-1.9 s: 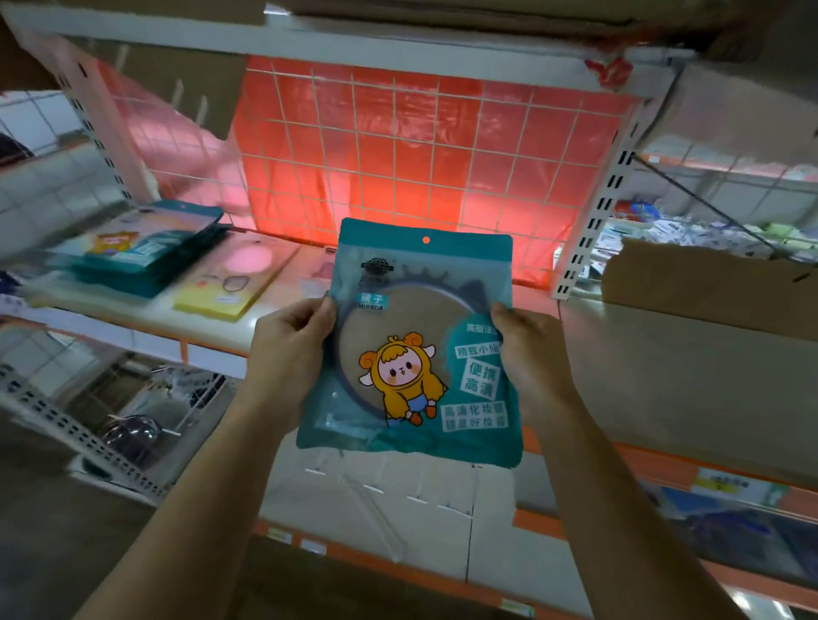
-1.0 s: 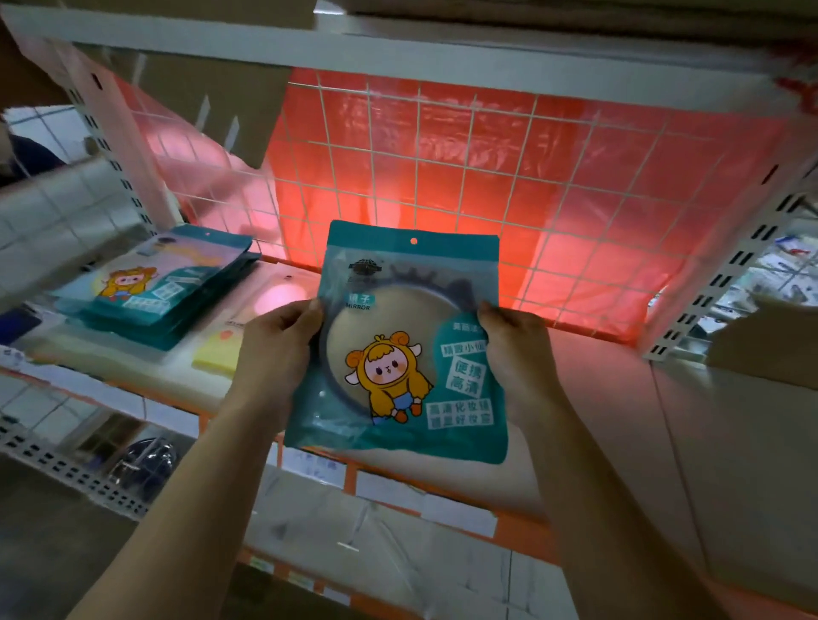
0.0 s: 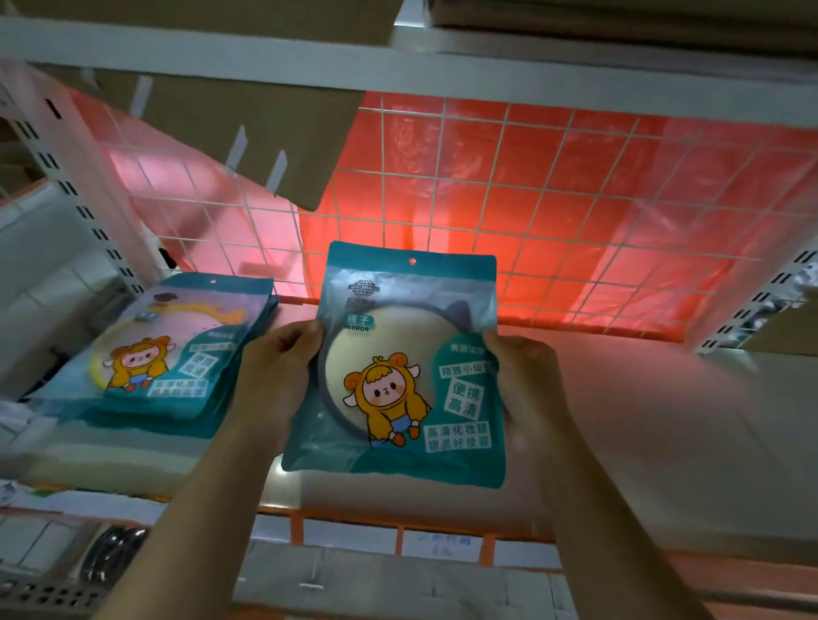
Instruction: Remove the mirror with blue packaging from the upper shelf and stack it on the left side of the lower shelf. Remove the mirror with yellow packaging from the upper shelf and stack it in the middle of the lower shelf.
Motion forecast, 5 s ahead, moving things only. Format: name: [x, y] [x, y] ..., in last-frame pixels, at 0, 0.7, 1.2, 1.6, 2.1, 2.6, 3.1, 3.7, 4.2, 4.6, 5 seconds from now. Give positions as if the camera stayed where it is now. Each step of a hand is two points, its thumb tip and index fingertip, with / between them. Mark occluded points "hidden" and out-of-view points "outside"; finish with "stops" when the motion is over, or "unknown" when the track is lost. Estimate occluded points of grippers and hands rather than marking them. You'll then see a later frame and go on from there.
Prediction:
teal-blue packaged round mirror: [400, 364] [282, 344] [192, 332] [163, 337] [140, 336] [145, 338] [139, 338] [129, 344] [129, 344] [129, 344] hidden
left hand: [317, 319]/[340, 329] [219, 312]/[241, 322] [154, 302]/[170, 323] [129, 309]/[145, 308] [116, 305]/[125, 307] [104, 316]/[117, 324] [102, 321]/[110, 335] [171, 286]/[174, 303] [346, 323]/[316, 347] [566, 403]/[536, 428] outside
right hand: [469, 329]/[468, 362] [384, 338]/[375, 352] [313, 345]/[302, 355] [277, 350]/[270, 356] [244, 344]/[231, 349] [239, 338]/[236, 348] [235, 340]/[227, 356] [288, 338]/[278, 365] [421, 351]/[414, 388] [704, 463]/[714, 545] outside

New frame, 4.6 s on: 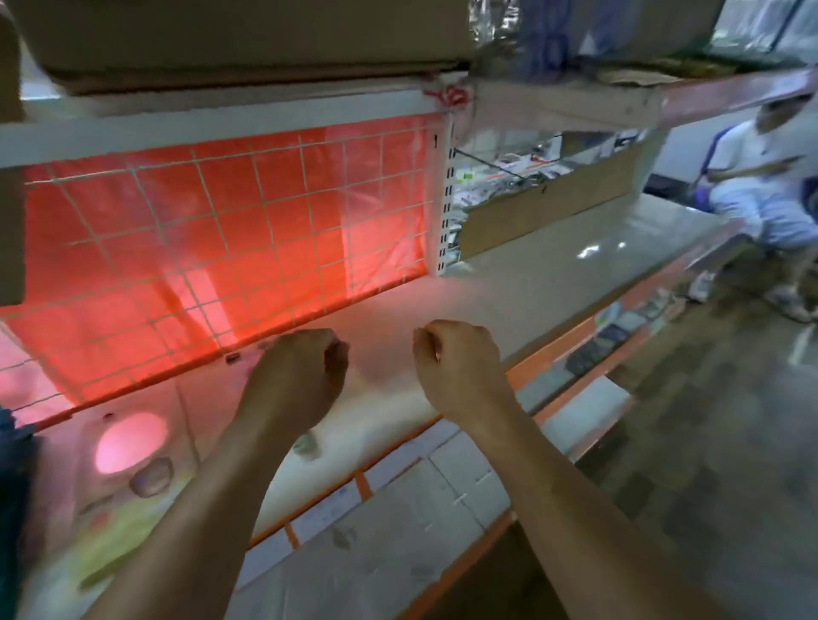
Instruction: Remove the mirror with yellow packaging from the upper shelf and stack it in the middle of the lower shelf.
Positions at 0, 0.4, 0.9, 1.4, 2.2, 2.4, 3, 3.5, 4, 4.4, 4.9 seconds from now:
yellow packaged hand mirror, pink rim: hidden hidden [653, 72] [653, 72] [653, 72] [661, 69] [681, 62] [689, 47] [729, 28] [710, 75] [722, 89]
left hand: [341, 343]/[330, 371] [512, 294]/[486, 326] [678, 152]/[640, 184] [750, 72]/[685, 86] [760, 59]/[732, 83] [726, 47]/[697, 79] [693, 83]/[662, 88] [680, 25]/[661, 37] outside/[746, 13] [719, 41]/[683, 76] [695, 51]/[694, 21]
right hand: [419, 326]/[437, 364] [608, 285]/[635, 326] [731, 176]/[725, 207] [754, 93]/[732, 102] [788, 76]/[765, 89] [777, 56]/[755, 70] [703, 38]/[693, 60] [739, 35]/[721, 46] [747, 20]/[717, 12] [726, 47]/[725, 32] [732, 43]/[733, 32]

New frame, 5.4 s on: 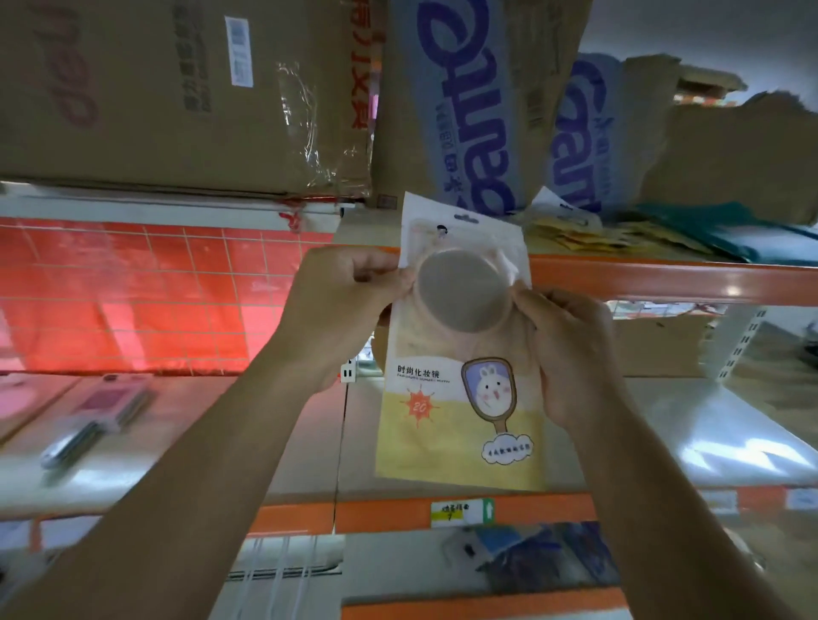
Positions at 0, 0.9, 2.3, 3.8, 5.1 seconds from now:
yellow packaged hand mirror, pink rim: [460, 345] [340, 522] [156, 434] [5, 408] outside
left hand: [407, 275]/[420, 273] [293, 459]/[301, 462] [124, 397]/[136, 399] outside outside
right hand: [509, 276]/[508, 312] [391, 439]/[398, 469] [201, 380]/[214, 407] [77, 378]/[70, 399] [13, 411]/[26, 401]

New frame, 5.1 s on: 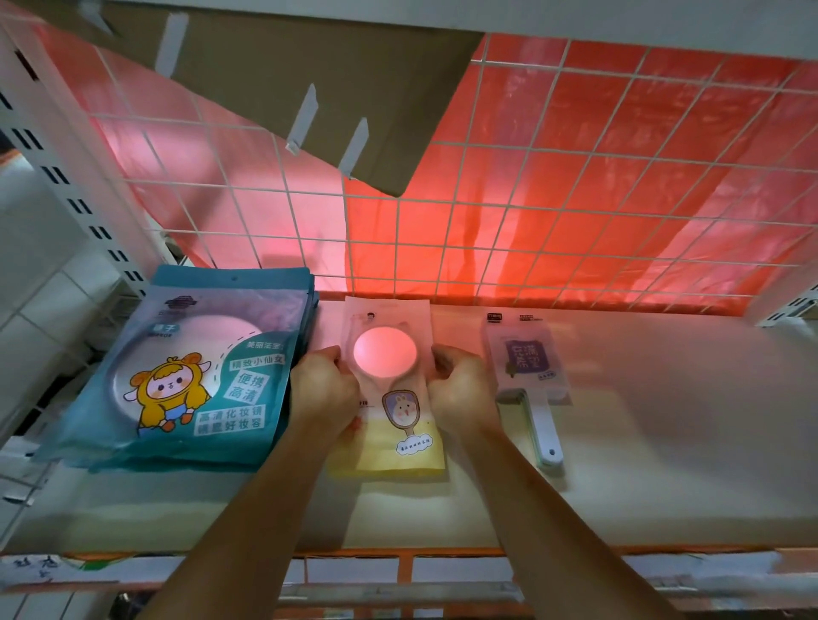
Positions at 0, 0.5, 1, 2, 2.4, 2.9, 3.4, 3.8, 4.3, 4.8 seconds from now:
left hand: [336, 359]/[352, 361] [350, 354]/[354, 364] [580, 367]/[558, 395] unknown
right hand: [422, 369]/[416, 350] [465, 349]/[448, 361] [691, 386]/[676, 412] unknown

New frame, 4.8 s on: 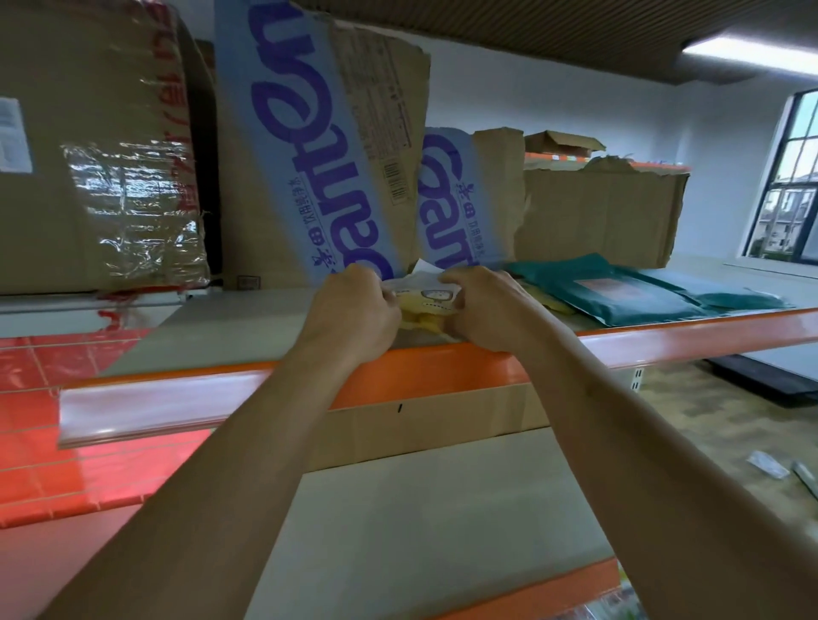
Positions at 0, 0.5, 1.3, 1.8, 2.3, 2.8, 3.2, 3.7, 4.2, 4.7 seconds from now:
yellow packaged hand mirror, green rim: [424, 298] [425, 289] [403, 310] [383, 332] [321, 357] [255, 386] [172, 433] [35, 558] outside outside
left hand: [388, 281]/[385, 299] [376, 256]/[375, 297] [370, 305]/[361, 294] [335, 332]/[314, 301] [209, 369]/[213, 356] [52, 418]/[78, 356] outside outside outside outside
right hand: [448, 316]/[438, 284] [466, 286]/[465, 301] [457, 303]/[452, 304] [407, 310]/[411, 313] [302, 342]/[313, 356] [150, 408]/[163, 393] [40, 458]/[32, 473] outside outside outside

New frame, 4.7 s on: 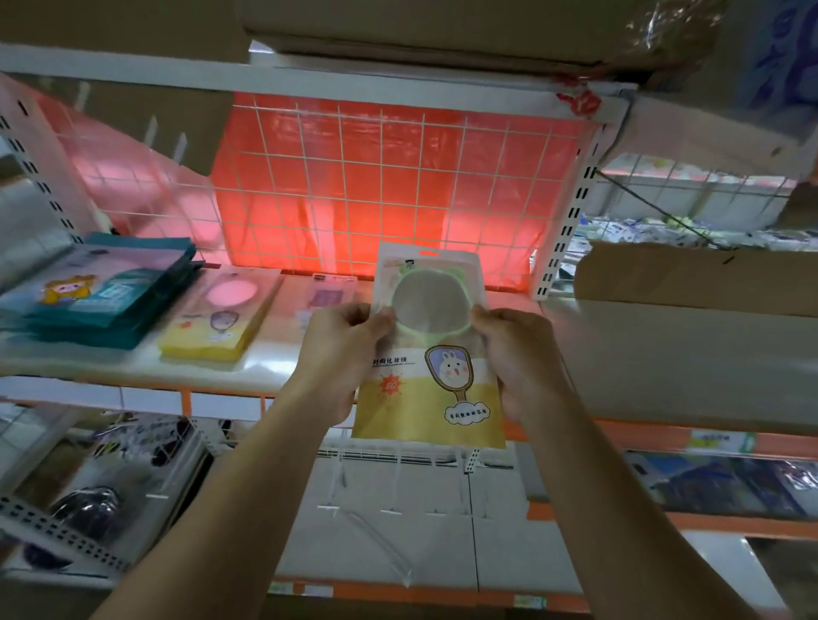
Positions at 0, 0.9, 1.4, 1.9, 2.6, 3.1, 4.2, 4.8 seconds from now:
yellow packaged hand mirror, green rim: [429, 345] [346, 287] [254, 283] [208, 292] [209, 295] [205, 293] [202, 279] hidden
left hand: [390, 308]/[393, 329] [320, 284]/[326, 296] [236, 291]/[233, 292] [195, 294]/[208, 294] [192, 295]/[198, 299] [193, 293]/[196, 296] [408, 272]/[389, 288] [587, 315]/[550, 337]
right hand: [464, 308]/[469, 338] [379, 279]/[383, 302] [314, 288]/[312, 299] [252, 299]/[256, 302] [251, 298]/[260, 301] [252, 298]/[259, 298] [447, 275]/[440, 300] [680, 331]/[675, 380]

